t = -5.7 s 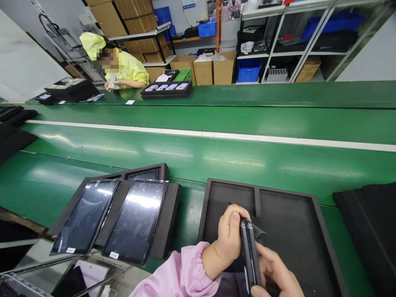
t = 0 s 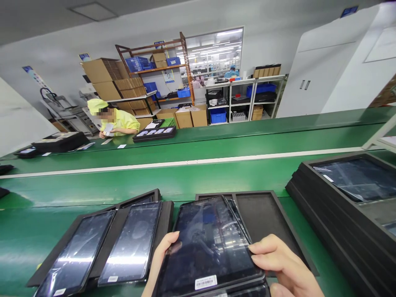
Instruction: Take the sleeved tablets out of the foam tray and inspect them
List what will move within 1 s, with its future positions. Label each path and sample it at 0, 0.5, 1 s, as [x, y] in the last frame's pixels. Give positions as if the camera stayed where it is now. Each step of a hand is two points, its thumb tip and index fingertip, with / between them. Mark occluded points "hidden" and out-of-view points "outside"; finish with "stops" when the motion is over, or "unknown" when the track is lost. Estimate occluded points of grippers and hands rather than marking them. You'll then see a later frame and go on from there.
gray tablet in clear sleeve: hidden [211, 251] [217, 228]
gray tablet in clear sleeve: hidden [232, 290] [233, 248]

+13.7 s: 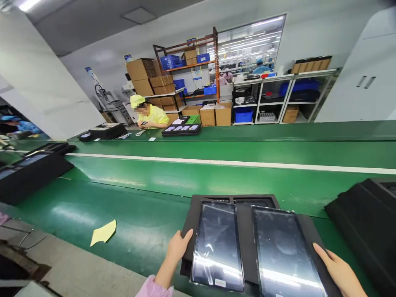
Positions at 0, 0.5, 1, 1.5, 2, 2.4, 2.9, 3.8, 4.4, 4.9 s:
sleeved tablet with white label: [218, 243] [213, 237] [216, 233] [216, 235] [213, 226] stops
sleeved tablet with white label: [285, 252] [273, 234] [274, 233] [274, 233] [274, 233] [274, 233] [274, 233] [271, 232] [274, 226] [274, 226]
black foam tray with cover sheet: [249, 246] [244, 238] [244, 237] [239, 225] stops
left hand: [190, 230]/[185, 236] [189, 229]/[191, 233] [195, 243]/[194, 227] [197, 239]/[205, 234] [194, 241]/[198, 246] [196, 224]/[195, 205] [192, 222]/[203, 208] [259, 260]/[272, 246] [252, 240]/[247, 214] [246, 219]/[243, 204]
right hand: [313, 242]/[311, 248] [295, 230]/[289, 245] [304, 231]/[316, 233] [225, 197]/[224, 198] unknown

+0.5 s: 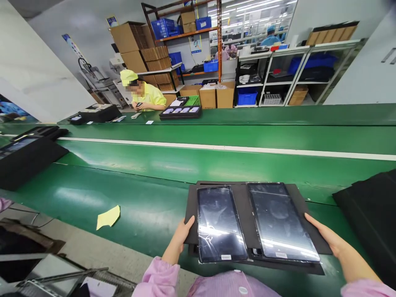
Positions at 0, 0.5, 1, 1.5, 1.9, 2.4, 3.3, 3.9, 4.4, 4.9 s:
sleeved tablet with white label: [220, 223] [222, 220] [222, 221] [220, 214] stops
black foam tray with cover sheet: [251, 224] [251, 223] [247, 212] stops
left hand: [194, 215]/[196, 218] [201, 228]/[199, 213] [203, 225]/[211, 220] [200, 227]/[204, 232] [202, 211]/[199, 192] [197, 208]/[208, 194] [267, 246]/[281, 233] [259, 226]/[256, 202] [254, 207]/[250, 191] [246, 200]/[259, 201]
right hand: [303, 216]/[295, 230] [312, 217]/[322, 218] [231, 184]/[229, 185] unknown

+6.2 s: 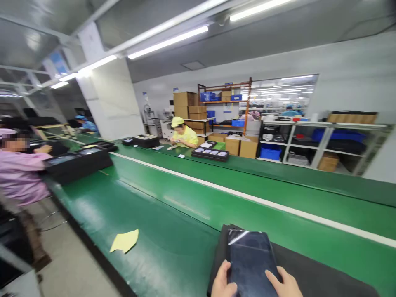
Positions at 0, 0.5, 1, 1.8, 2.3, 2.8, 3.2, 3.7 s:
sleeved tablet with white label: [252, 264] [263, 271] [279, 282] outside outside [270, 269] [287, 278] [279, 269]
sleeved tablet with white label: hidden hidden [284, 259] [303, 281] [302, 279] [273, 258] [296, 274] [288, 263]

